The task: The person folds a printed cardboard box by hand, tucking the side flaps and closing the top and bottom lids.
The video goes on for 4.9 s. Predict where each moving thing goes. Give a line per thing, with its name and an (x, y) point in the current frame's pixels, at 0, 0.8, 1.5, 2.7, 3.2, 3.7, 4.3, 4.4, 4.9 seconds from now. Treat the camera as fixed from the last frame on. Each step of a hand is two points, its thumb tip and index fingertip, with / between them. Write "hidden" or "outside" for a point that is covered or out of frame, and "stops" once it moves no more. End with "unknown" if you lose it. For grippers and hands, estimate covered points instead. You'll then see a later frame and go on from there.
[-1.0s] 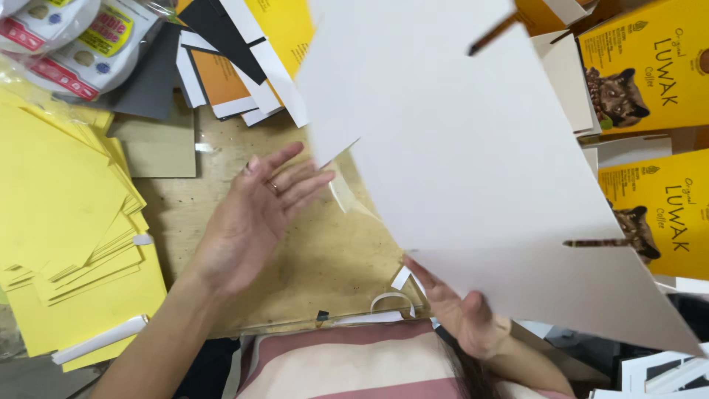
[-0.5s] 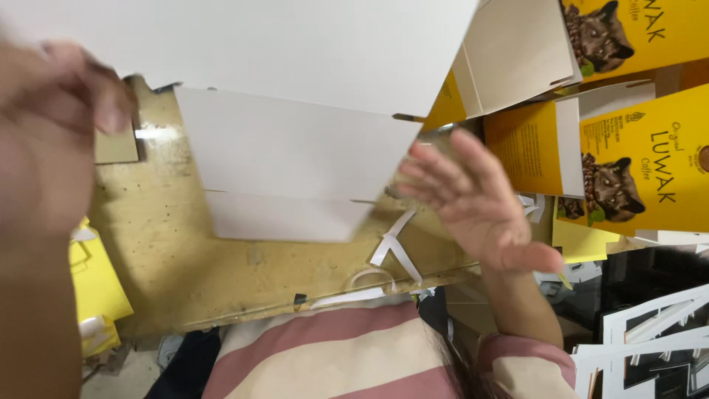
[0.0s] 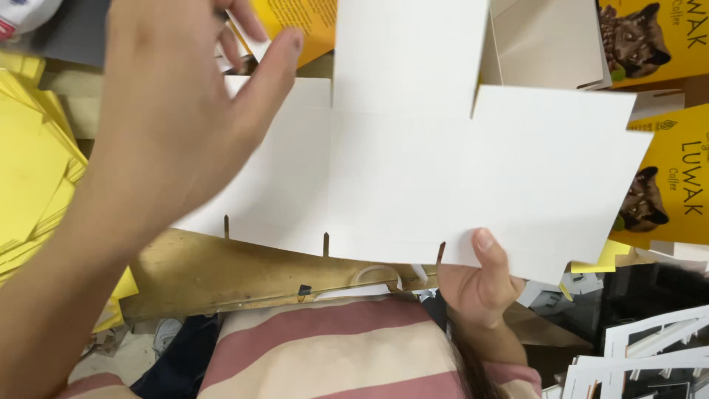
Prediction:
yellow and white printed cardboard box: (393, 166) (335, 216) (350, 206) (352, 198) stops
white tape backing strip: hidden hidden (349, 218) hidden (346, 197) hidden hidden hidden hidden
left hand: (284, 40)/(261, 50) (226, 278)/(215, 270) (291, 264)/(257, 207) (343, 267)/(298, 183) (341, 295)/(301, 188) (347, 297)/(309, 187) (349, 288)/(310, 184) stops
right hand: (484, 234)/(482, 222) (453, 262)/(471, 247) (338, 269)/(400, 195) (354, 251)/(385, 191) (350, 212)/(352, 162) (355, 191)/(347, 169) (348, 188)/(354, 162) (355, 187)/(354, 162) (358, 184)/(354, 180)

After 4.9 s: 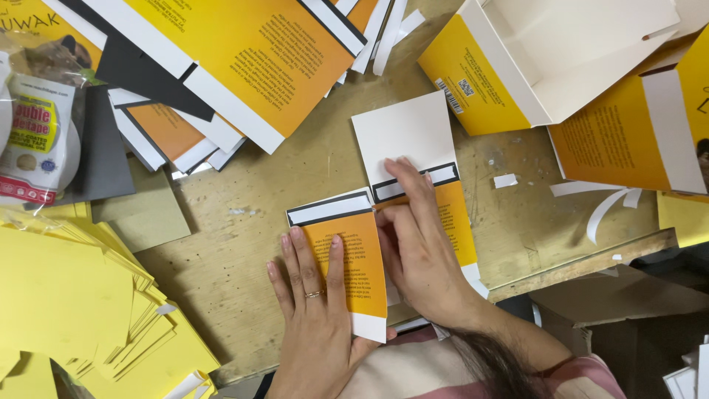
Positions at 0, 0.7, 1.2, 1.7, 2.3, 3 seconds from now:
white tape backing strip: hidden hidden (381, 257) (383, 269) (406, 295) (431, 344)
left hand: (400, 326)/(335, 241) (401, 319)/(332, 237) (383, 335)/(321, 242) (385, 329)/(319, 242) (400, 315)/(322, 239) (403, 300)/(329, 236)
right hand: (382, 227)/(377, 225) (374, 201)/(381, 206) (380, 221)/(382, 210) (368, 223)/(379, 217) (425, 310)/(425, 303) (444, 300)/(439, 315)

